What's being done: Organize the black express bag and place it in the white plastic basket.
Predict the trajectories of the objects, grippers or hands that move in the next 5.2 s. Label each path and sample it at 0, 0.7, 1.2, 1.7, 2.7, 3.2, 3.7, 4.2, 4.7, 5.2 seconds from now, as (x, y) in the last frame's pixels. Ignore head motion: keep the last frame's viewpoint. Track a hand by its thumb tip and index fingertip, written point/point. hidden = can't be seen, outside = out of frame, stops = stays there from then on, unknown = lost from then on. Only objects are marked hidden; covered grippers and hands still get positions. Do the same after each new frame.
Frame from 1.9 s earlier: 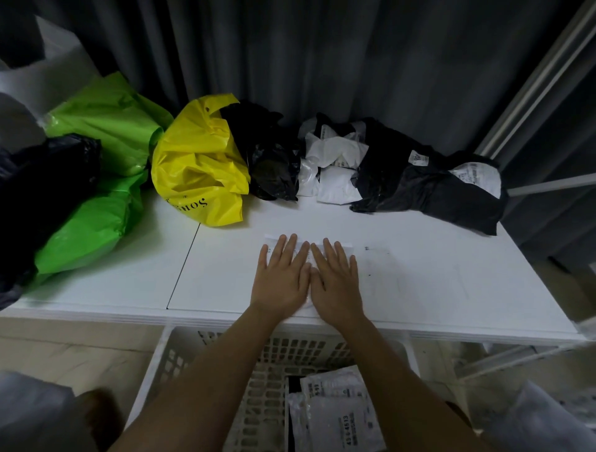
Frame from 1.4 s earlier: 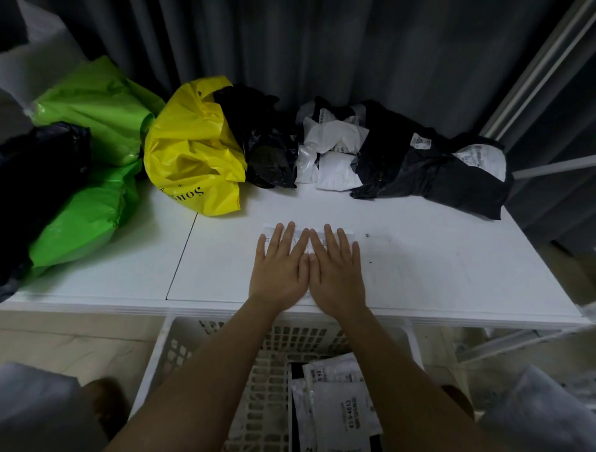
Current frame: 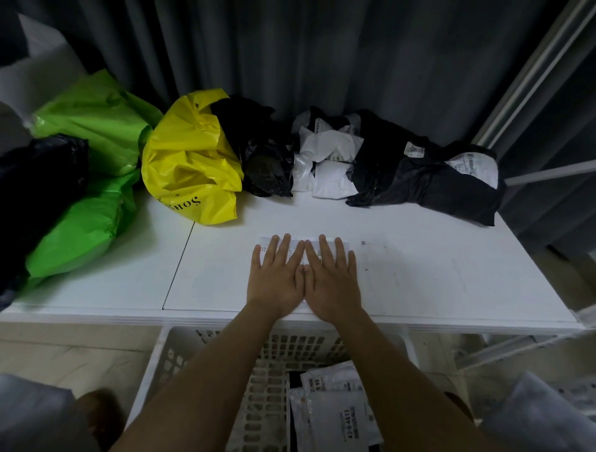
small white mailer with barcode label: (332, 180) (332, 180) (332, 180) (332, 180) (332, 180) (330, 175) (327, 176) (322, 211) (310, 269) (305, 267)
left hand: (302, 266)/(302, 236) (303, 265)/(302, 236) (303, 264)/(299, 236) (303, 266)/(300, 236) (304, 268)/(302, 242) (307, 217)/(307, 205) (301, 216)/(304, 207) (289, 201)/(287, 184) (286, 251)/(268, 227) (293, 268)/(298, 241)
right hand: (305, 267)/(308, 238) (304, 267)/(309, 238) (308, 266)/(322, 236) (310, 275)/(315, 244) (310, 275)/(312, 249) (327, 201)/(332, 171) (325, 195)/(329, 174) (353, 201)/(329, 218) (332, 259)/(344, 249) (318, 261)/(309, 241)

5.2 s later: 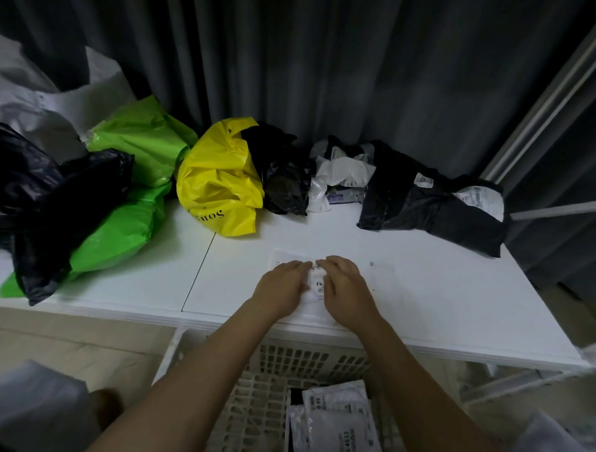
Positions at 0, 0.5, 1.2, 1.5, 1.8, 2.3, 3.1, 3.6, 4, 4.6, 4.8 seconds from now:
small white mailer with barcode label: (317, 282) (318, 285) (315, 288) (315, 289) (314, 291) (315, 289) (306, 289) (308, 285) (312, 286) (315, 297) (315, 297)
left hand: (304, 283)/(310, 258) (312, 282)/(307, 258) (314, 293)/(306, 265) (310, 294)/(293, 262) (299, 292)/(282, 259) (292, 275)/(295, 255) (283, 314)/(291, 286) (305, 283)/(302, 256) (307, 278)/(301, 258) (331, 181)/(330, 173) (331, 173)/(328, 164)
right hand: (328, 278)/(321, 259) (325, 293)/(323, 266) (323, 297)/(322, 269) (320, 295)/(323, 277) (321, 301)/(326, 295) (321, 291)/(333, 278) (315, 282)/(316, 278) (310, 283)/(312, 267) (320, 275)/(319, 259) (341, 184)/(351, 148) (348, 175)/(353, 157)

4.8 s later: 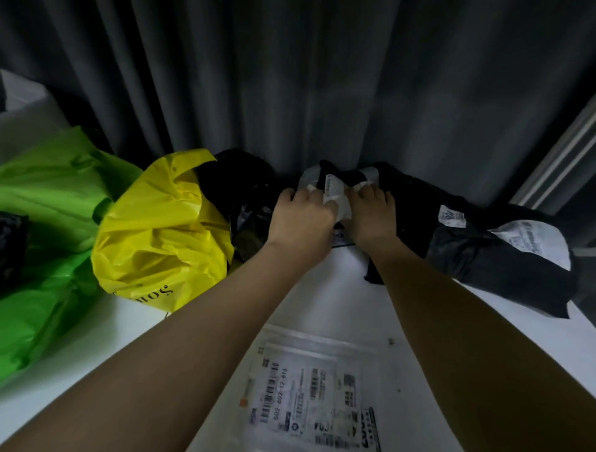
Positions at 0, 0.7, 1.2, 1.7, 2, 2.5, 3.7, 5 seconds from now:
white mailer labeled 3010: (337, 198) (376, 217) (339, 347) (325, 384) (318, 386) (319, 399) (304, 403) (308, 401)
left hand: (323, 218)/(320, 203) (348, 215)/(319, 197) (359, 424)/(335, 377) (284, 393)/(276, 337) (280, 401)/(276, 340) (266, 416)/(278, 351) (296, 415)/(289, 380) (295, 368)/(286, 335)
right hand: (347, 211)/(352, 186) (384, 223)/(382, 215) (343, 372)/(342, 365) (345, 403)/(374, 347) (348, 404)/(367, 353) (362, 430)/(361, 363) (312, 421)/(319, 352) (322, 405)/(330, 341)

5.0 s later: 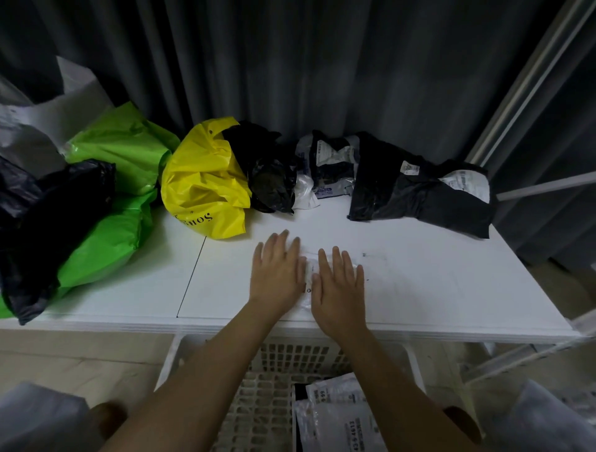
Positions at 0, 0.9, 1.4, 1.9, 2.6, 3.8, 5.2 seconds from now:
white mailer labeled 3010: (309, 278) (310, 280) (310, 282) (309, 282) (309, 283) (317, 324) (346, 448)
left hand: (301, 259)/(293, 246) (304, 272)/(299, 248) (304, 275)/(300, 249) (305, 275)/(300, 251) (306, 277)/(301, 252) (305, 324)/(263, 298) (333, 426)/(323, 385)
right hand: (318, 275)/(322, 248) (319, 275)/(326, 250) (319, 276)/(326, 251) (318, 277)/(325, 252) (316, 277)/(323, 253) (324, 365)/(330, 350) outside/(358, 425)

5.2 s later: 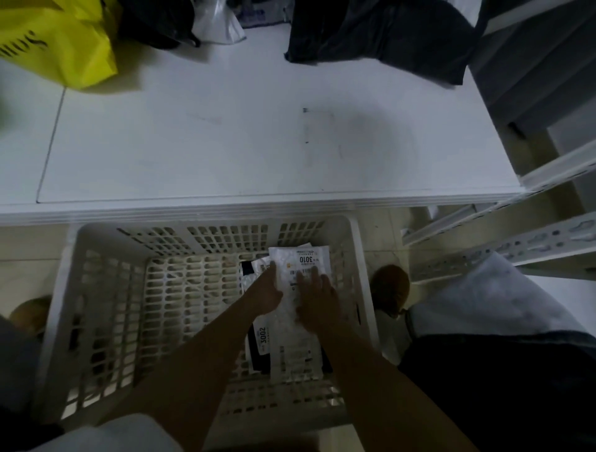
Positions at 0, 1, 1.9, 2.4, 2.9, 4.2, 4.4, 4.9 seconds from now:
translucent white mailer labeled 2005: (263, 334) (255, 321) stops
white mailer labeled 3010: (298, 303) (304, 270) stops
large black express bag: (384, 28) (384, 28) (382, 9) (380, 27) (352, 75) (227, 149) stops
left hand: (275, 293)/(266, 260) (242, 225)/(252, 215) (302, 23)/(293, 3) (364, 10)/outside (361, 34)/outside (201, 74)/(190, 55) (190, 87)/(186, 64) (198, 116)/(188, 70)
right hand: (291, 342)/(301, 289) (277, 236)/(280, 219) (356, 40)/(351, 10) outside (398, 29)/(400, 22) (208, 102)/(230, 82) (225, 96)/(236, 77) (220, 119)/(242, 88)

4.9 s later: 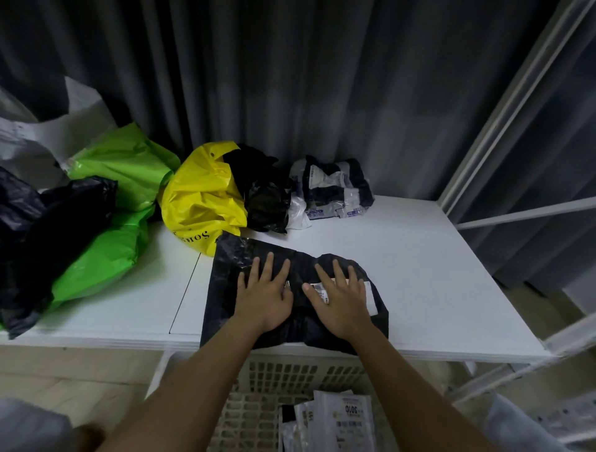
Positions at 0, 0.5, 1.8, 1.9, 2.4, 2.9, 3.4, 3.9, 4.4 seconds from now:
large black express bag: (294, 298) (295, 300) (292, 303) (293, 303) (296, 304) (295, 310) (328, 326) (333, 320) (337, 291)
left hand: (289, 283)/(286, 255) (296, 289)/(290, 262) (293, 296)/(287, 270) (293, 297)/(287, 271) (290, 294)/(277, 263) (228, 356)/(234, 319) (248, 256)/(242, 244) (228, 214)/(240, 200) (291, 245)/(279, 237)
right hand: (304, 286)/(315, 264) (302, 294)/(315, 268) (299, 301)/(311, 275) (298, 302)/(311, 276) (306, 352)/(320, 311) (359, 351)/(342, 323) (415, 286)/(391, 262) (451, 269)/(418, 241) (404, 240)/(390, 225)

